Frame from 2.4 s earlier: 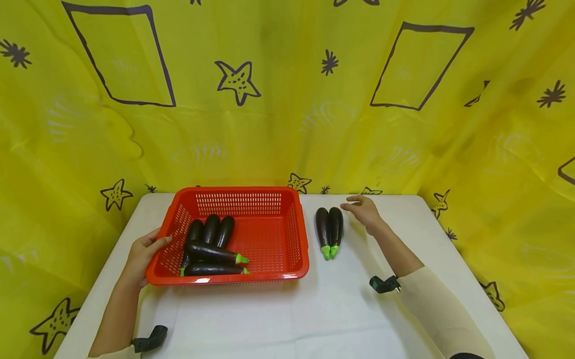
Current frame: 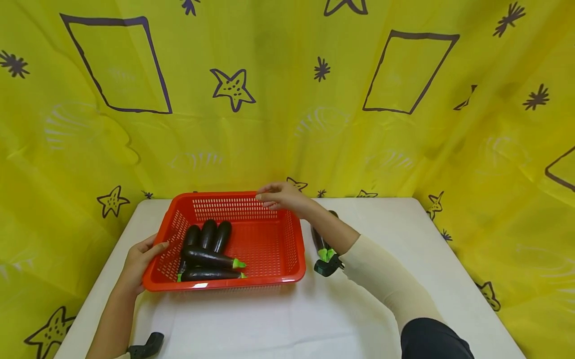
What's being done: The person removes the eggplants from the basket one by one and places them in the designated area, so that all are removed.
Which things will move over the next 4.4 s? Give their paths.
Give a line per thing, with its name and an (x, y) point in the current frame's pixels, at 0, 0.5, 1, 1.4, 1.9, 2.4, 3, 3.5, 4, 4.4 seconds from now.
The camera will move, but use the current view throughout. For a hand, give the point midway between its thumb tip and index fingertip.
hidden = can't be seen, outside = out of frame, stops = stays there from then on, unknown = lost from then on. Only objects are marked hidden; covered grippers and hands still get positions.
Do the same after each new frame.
right hand: (262, 196) (248, 198) (239, 201) (234, 204) (224, 216) (215, 225) (209, 238) (207, 244) (206, 248) (205, 252)

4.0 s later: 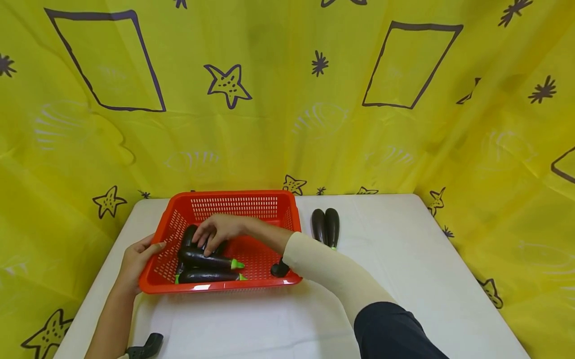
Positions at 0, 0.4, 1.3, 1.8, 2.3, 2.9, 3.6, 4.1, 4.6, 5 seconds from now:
dark purple eggplant with green stem: (209, 258) (210, 258) (209, 256) (211, 245) (209, 234) (218, 222) (240, 216) (260, 211) (274, 214) (287, 215)
right hand: (204, 249) (202, 253) (201, 253) (205, 241) (205, 228) (215, 213) (238, 201) (260, 195) (275, 197) (288, 198)

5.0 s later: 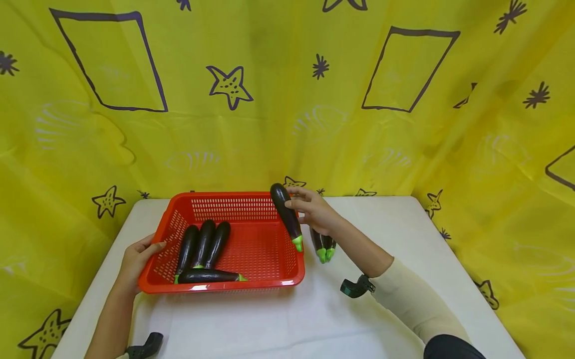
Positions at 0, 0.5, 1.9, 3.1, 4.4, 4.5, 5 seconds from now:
dark purple eggplant with green stem: (287, 215) (303, 220) (343, 225) (342, 232) stops
right hand: (288, 199) (309, 205) (352, 211) (352, 221) (344, 208) (341, 207) (321, 202)

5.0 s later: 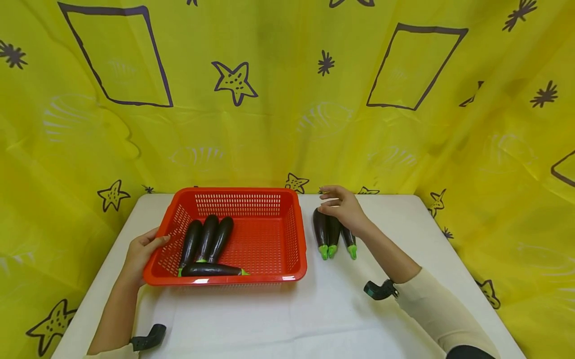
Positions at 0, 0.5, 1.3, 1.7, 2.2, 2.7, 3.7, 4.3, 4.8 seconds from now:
right hand: (324, 199) (300, 198) (263, 195) (253, 193) (244, 194) (234, 206) (233, 220) (230, 225) (229, 227)

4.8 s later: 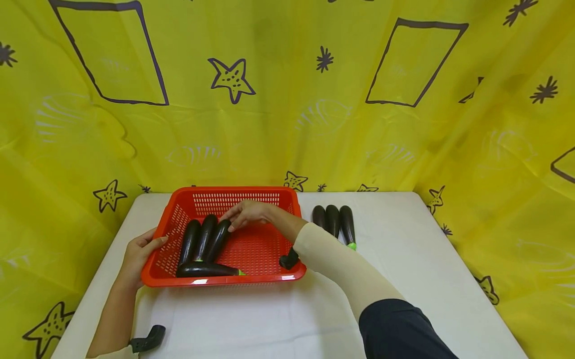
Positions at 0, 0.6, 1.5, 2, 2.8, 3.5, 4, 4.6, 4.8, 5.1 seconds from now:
dark purple eggplant with green stem: (219, 240) (218, 239) (223, 231) (227, 222) (246, 208) (257, 208) (268, 210) (287, 203) (292, 203) (301, 204)
right hand: (228, 227) (227, 226) (229, 212) (231, 202) (252, 190) (265, 188) (276, 190) (295, 184) (301, 184) (310, 186)

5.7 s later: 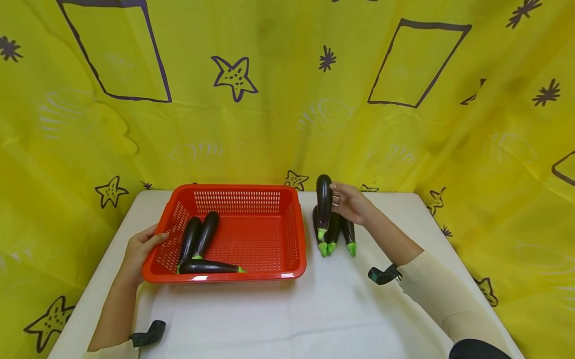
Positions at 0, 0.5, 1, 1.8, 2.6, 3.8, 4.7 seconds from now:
dark purple eggplant with green stem: (323, 206) (337, 210) (346, 211) (359, 217) (363, 223) (361, 227) (361, 227)
right hand: (333, 188) (346, 192) (355, 195) (366, 200) (370, 205) (367, 209) (366, 210)

